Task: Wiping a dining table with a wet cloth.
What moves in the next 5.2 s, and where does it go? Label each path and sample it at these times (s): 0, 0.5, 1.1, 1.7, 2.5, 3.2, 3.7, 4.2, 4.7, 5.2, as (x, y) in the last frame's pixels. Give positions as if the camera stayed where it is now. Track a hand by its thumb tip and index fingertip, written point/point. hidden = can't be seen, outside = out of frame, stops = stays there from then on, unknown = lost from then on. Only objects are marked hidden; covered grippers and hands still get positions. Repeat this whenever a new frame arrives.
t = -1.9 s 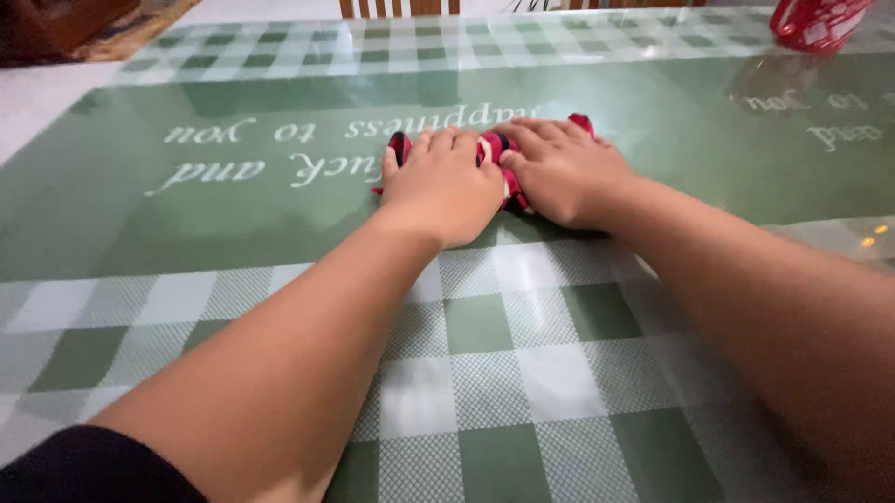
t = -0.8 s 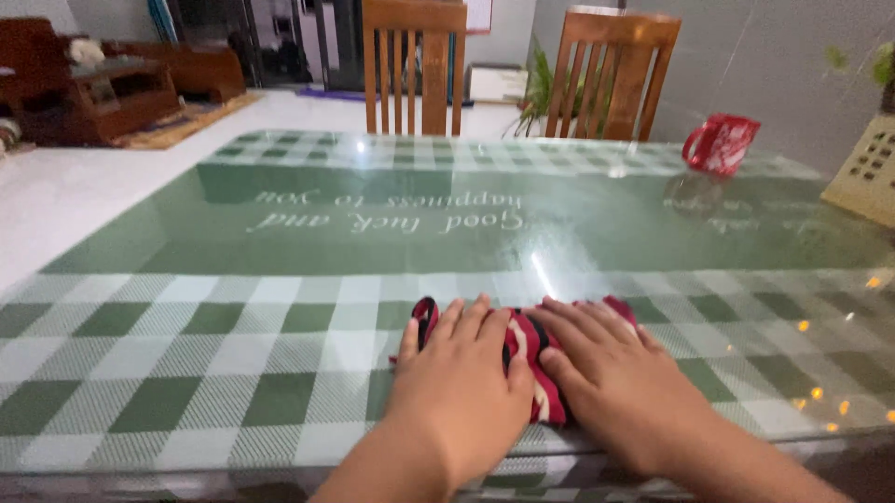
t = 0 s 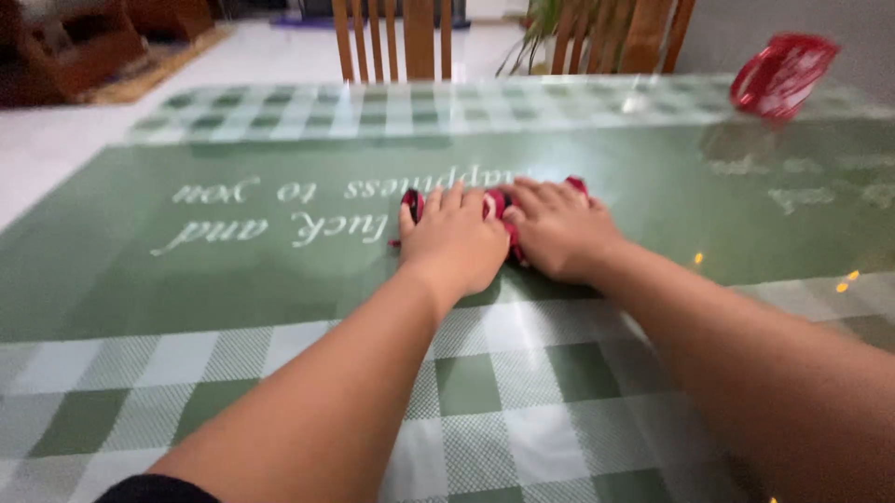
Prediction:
red striped cloth: (501, 221) (513, 326) (517, 386) (500, 389) (470, 236) (532, 464) (515, 439) (485, 345) (480, 277) (475, 232)
left hand: (492, 219)/(477, 189) (498, 334)/(477, 280) (499, 418)/(469, 345) (494, 407)/(469, 331) (467, 237)/(450, 212) (517, 486)/(481, 394) (511, 457)/(483, 373) (483, 352)/(455, 296) (475, 277)/(450, 239) (470, 226)/(448, 198)
right hand: (510, 212)/(505, 185) (531, 327)/(523, 273) (545, 392)/(528, 320) (534, 398)/(522, 318) (476, 227)/(464, 202) (576, 474)/(558, 392) (542, 434)/(520, 358) (506, 341)/(482, 284) (490, 275)/(475, 238) (482, 220)/(470, 195)

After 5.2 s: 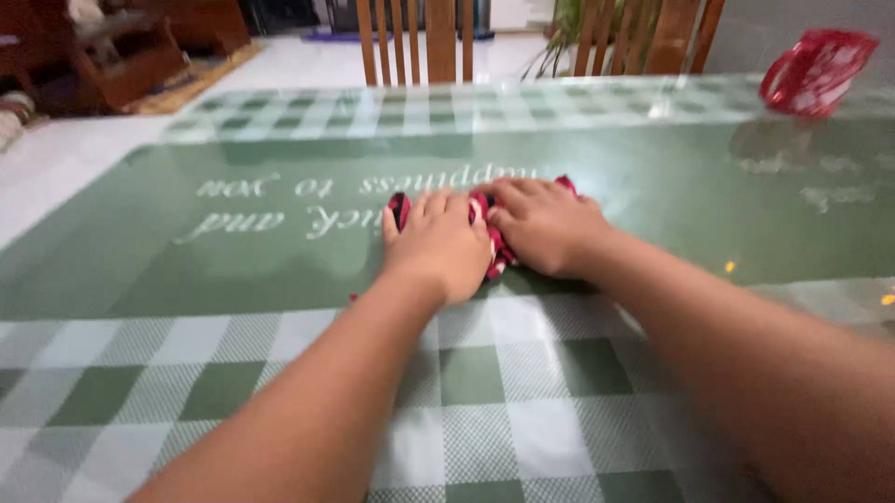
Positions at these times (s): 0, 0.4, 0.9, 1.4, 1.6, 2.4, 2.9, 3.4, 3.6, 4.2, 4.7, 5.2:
red striped cloth: (485, 226) (496, 263) (519, 396) (533, 499) (535, 495) (515, 366) (496, 268) (499, 295) (505, 342) (506, 455) outside outside
left hand: (478, 219)/(458, 192) (486, 273)/(470, 239) (503, 421)/(481, 350) outside/(492, 424) outside/(494, 425) (499, 341)/(486, 283) (490, 252)/(471, 212) (489, 289)/(473, 245) (493, 345)/(472, 291) outside/(477, 394) outside/(470, 450) outside/(452, 456)
right hand: (492, 214)/(481, 189) (510, 258)/(503, 227) (549, 404)/(528, 324) outside/(566, 409) outside/(567, 400) (534, 348)/(515, 278) (508, 258)/(495, 205) (523, 288)/(511, 243) (532, 344)/(509, 282) (542, 452)/(520, 354) outside/(525, 389) outside/(460, 489)

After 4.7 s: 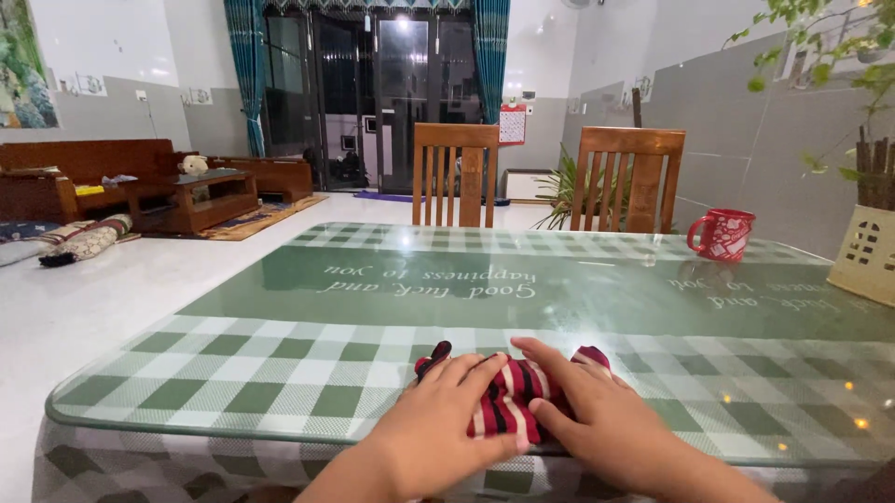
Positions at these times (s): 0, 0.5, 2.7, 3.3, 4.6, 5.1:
red striped cloth: (512, 394) (491, 389) hidden (368, 330) (408, 337) (630, 327)
left hand: (519, 454)/(493, 354) (469, 412)/(485, 357) (384, 351)/(369, 341) (351, 323)/(323, 335) (327, 304)/(326, 308) (371, 342)/(366, 320)
right hand: (536, 404)/(520, 335) (523, 435)/(489, 359) unknown

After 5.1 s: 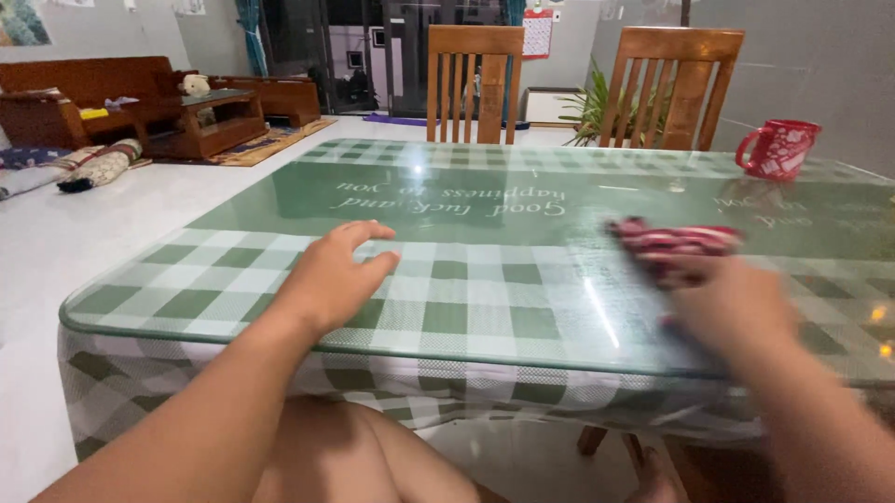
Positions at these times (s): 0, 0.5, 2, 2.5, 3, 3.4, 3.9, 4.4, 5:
red striped cloth: (674, 249) (434, 276) (422, 255) (407, 296) (407, 319) (397, 314) (410, 303) (433, 251) (429, 218)
left hand: (393, 258)/(387, 236) (402, 267)/(395, 250) (408, 258)/(391, 238) (413, 267)/(410, 253) (403, 324)/(401, 283) (409, 376)/(412, 302) (452, 358)/(428, 270) (473, 281)/(442, 231) (481, 246)/(442, 204)
right hand: (676, 298)/(674, 274) (481, 306)/(466, 284) (438, 296)/(425, 265) (424, 318)/(424, 316) (428, 325)/(426, 327) (434, 318)/(428, 321) (465, 247)/(441, 267) (504, 212)/(472, 229) (505, 206)/(474, 220)

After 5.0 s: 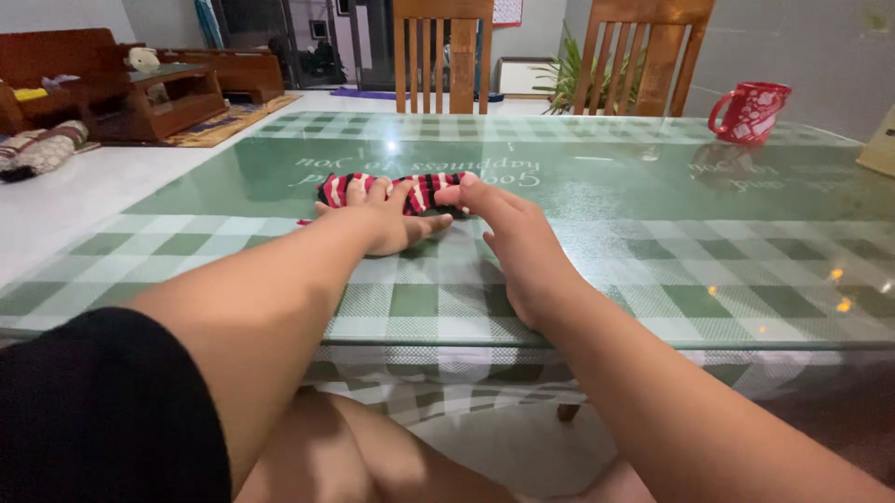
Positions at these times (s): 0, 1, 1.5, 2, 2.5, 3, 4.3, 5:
red striped cloth: (394, 196) (343, 296) (377, 257) (383, 217) (394, 200) (404, 176) (461, 198) (604, 170)
left hand: (452, 224)/(408, 180) (429, 397)/(363, 283) (435, 331)/(393, 254) (445, 255)/(396, 214) (444, 225)/(410, 194) (438, 196)/(407, 170) (475, 188)/(488, 212) (392, 171)/(388, 153)
right hand: (474, 179)/(441, 196) (439, 226)/(419, 235) (450, 222)/(434, 234) (453, 218)/(433, 235) (446, 223)/(423, 235) (439, 228)/(419, 240) (487, 220)/(467, 178) (615, 194)/(622, 184)

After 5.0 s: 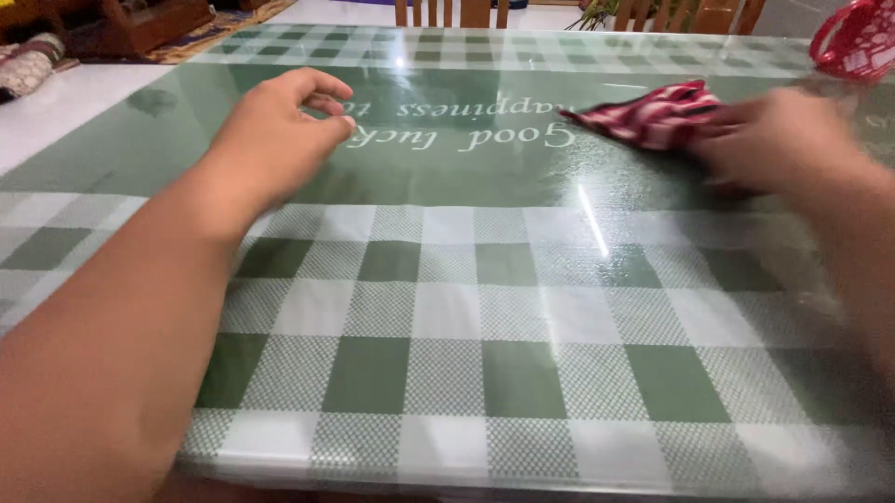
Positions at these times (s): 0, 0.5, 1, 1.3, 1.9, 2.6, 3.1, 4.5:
red striped cloth: (660, 120) (466, 153) (589, 118) (400, 179) (616, 122) (747, 165) (388, 268) (683, 259)
left hand: (350, 127)/(346, 97) (330, 122)/(325, 91) (363, 125)/(363, 108) (348, 116)/(349, 104) (376, 127)/(373, 112) (355, 301)/(355, 214) (315, 251)/(305, 170) (299, 241)/(285, 227)
right hand: (672, 158)/(683, 141) (567, 162)/(536, 139) (582, 177)/(566, 152) (512, 188)/(454, 174) (594, 182)/(589, 166) (822, 219)/(812, 201) (433, 390)/(417, 363) (852, 169)/(812, 147)

